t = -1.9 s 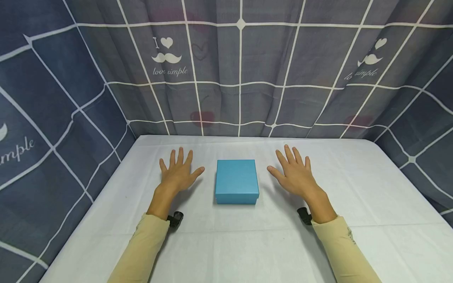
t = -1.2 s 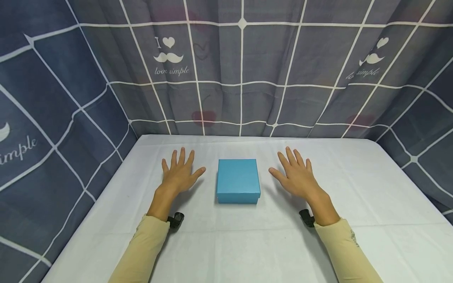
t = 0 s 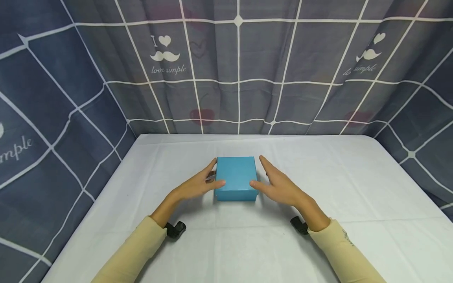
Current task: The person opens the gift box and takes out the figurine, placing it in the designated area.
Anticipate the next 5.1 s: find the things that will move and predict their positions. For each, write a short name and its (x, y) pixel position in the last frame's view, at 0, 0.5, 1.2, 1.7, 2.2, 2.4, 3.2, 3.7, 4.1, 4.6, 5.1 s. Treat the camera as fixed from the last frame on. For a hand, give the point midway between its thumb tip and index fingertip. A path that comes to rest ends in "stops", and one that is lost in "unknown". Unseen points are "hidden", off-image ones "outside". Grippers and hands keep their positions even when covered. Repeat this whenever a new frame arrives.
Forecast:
blue gift box lid: (236, 175) (237, 174) (236, 174) (236, 174) (237, 172) (236, 170) (227, 164) (213, 165) (207, 171) (205, 172) (203, 173)
left hand: (218, 169) (220, 176) (219, 178) (219, 177) (218, 176) (219, 174) (209, 170) (198, 176) (196, 183) (196, 185) (199, 167)

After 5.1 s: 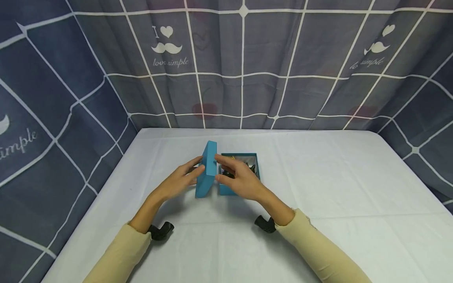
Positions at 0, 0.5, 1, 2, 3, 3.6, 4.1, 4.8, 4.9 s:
blue gift box lid: (207, 169) (204, 169) (195, 168) (183, 176) stops
left hand: (202, 163) (201, 159) (184, 157) (169, 170) (220, 170) (223, 173) stops
right hand: (213, 167) (215, 168) (224, 168) (228, 167) (233, 156) (229, 160) stops

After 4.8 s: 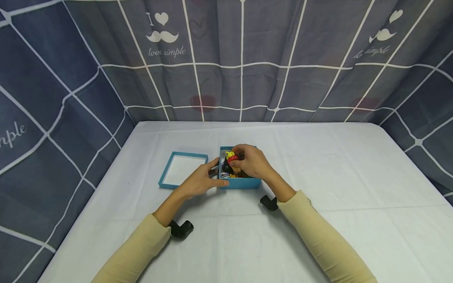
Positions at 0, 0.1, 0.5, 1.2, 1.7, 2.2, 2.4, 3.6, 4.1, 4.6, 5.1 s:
yellow and red figurine: (231, 157) (232, 157) (231, 158) (233, 159) (233, 157) (237, 155) (237, 155) (242, 149) (247, 147) stops
right hand: (229, 158) (229, 158) (228, 159) (228, 160) (228, 157) (229, 156) (230, 155) (234, 146) (239, 144) (243, 142) (240, 148)

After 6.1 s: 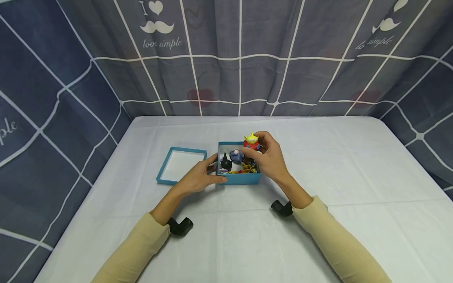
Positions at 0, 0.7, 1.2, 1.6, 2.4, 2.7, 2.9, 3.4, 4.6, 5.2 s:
yellow and red figurine: (252, 143) (266, 142) (276, 142) (278, 142) (277, 147) stops
right hand: (245, 144) (260, 143) (271, 142) (274, 143) (273, 148) stops

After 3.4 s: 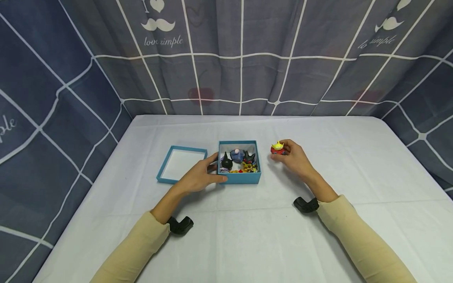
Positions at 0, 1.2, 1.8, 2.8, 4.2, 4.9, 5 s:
right hand: (274, 150) (275, 150) (274, 150) (277, 144) (251, 153) (245, 152) (244, 152)

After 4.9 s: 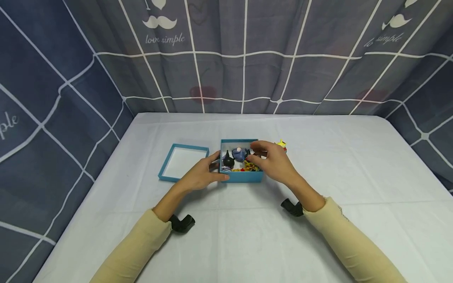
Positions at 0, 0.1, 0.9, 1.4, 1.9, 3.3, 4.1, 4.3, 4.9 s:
right hand: (247, 152) (246, 151) (245, 151) (239, 157) stops

